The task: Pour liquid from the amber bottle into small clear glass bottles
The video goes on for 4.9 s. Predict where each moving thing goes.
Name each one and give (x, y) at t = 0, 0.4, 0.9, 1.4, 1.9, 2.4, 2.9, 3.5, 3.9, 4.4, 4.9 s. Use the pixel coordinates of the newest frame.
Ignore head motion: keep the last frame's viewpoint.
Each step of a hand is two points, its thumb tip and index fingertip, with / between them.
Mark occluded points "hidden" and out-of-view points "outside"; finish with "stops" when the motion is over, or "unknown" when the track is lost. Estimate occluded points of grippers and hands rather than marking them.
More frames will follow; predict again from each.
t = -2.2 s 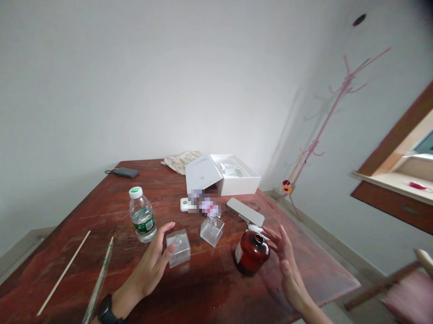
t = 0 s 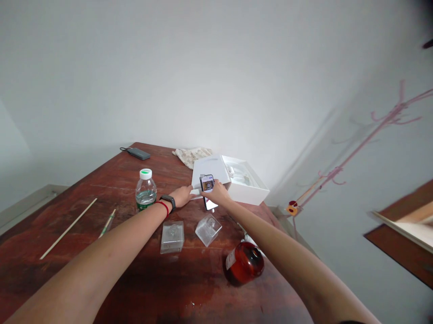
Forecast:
small square clear glass bottle: (208, 229) (208, 229) (208, 229) (208, 229) (208, 229) (211, 229) (213, 244) (210, 249) (208, 254) (208, 257) (207, 259)
small white rectangular device: (196, 191) (194, 192) (193, 192) (194, 193) (188, 195) stops
left hand: (194, 198)/(193, 193) (197, 196)/(196, 190) (194, 196)/(192, 190) (198, 199)/(203, 184) (221, 253)/(215, 219) (214, 238)/(207, 212) (214, 253)/(210, 223) (211, 259)/(212, 227) (208, 265)/(208, 234) (208, 270)/(209, 236) (210, 272)/(211, 237)
right hand: (206, 190)/(209, 185) (199, 192)/(203, 187) (194, 197)/(206, 184) (233, 186)/(237, 182) (259, 282)/(262, 255) (244, 276)/(259, 250) (259, 275)/(259, 255) (271, 271)/(260, 259) (279, 273)/(264, 289) (270, 277)/(263, 290) (272, 278)/(271, 313)

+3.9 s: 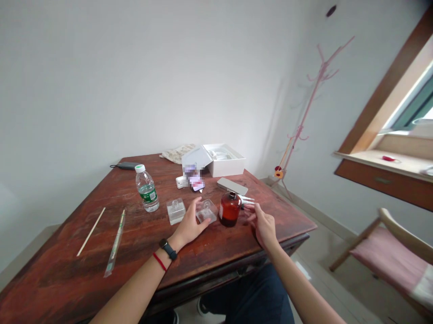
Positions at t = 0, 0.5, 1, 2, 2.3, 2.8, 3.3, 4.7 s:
left hand: (208, 220)/(202, 199) (208, 221)/(203, 200) (210, 221)/(204, 199) (203, 210)/(201, 201) (192, 205)/(196, 205) (198, 204)/(199, 212) (197, 206)/(198, 218) (208, 222)/(203, 200)
right hand: (255, 204)/(250, 219) (251, 209)/(250, 220) (251, 208)/(257, 231) (246, 210)/(251, 225) (245, 210)/(250, 225) (245, 210)/(250, 226) (247, 210)/(248, 222) (230, 217)/(226, 193)

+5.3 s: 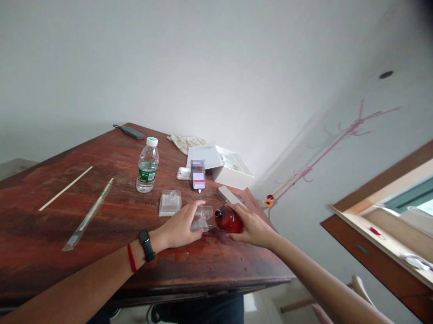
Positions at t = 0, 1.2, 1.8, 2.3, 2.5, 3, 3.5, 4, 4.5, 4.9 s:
left hand: (202, 231)/(206, 204) (199, 235)/(210, 211) stops

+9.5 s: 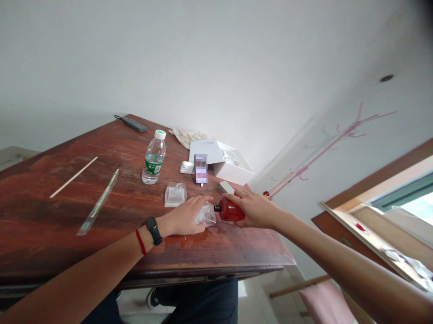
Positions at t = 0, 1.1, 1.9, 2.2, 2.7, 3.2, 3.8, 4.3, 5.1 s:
amber bottle: (230, 211) (230, 210) (229, 209) (230, 209) (229, 209) (229, 210) (228, 212) (228, 213) (243, 209)
small square clear glass bottle: (206, 215) (207, 215) (206, 215) (206, 215) (206, 215) (205, 215) (205, 215) (205, 214) (214, 203)
left hand: (204, 226)/(216, 201) (204, 225)/(215, 201) (204, 225)/(215, 201) (203, 225)/(215, 201) (203, 224)/(215, 200) (203, 225)/(215, 201) (203, 225)/(214, 201) (205, 225)/(212, 197) (213, 209)/(217, 189)
right hand: (237, 222)/(222, 198) (235, 222)/(221, 197) (233, 221)/(220, 197) (234, 221)/(220, 197) (235, 222)/(220, 197) (234, 222)/(220, 197) (233, 225)/(221, 198) (225, 227)/(224, 201) (234, 213)/(246, 199)

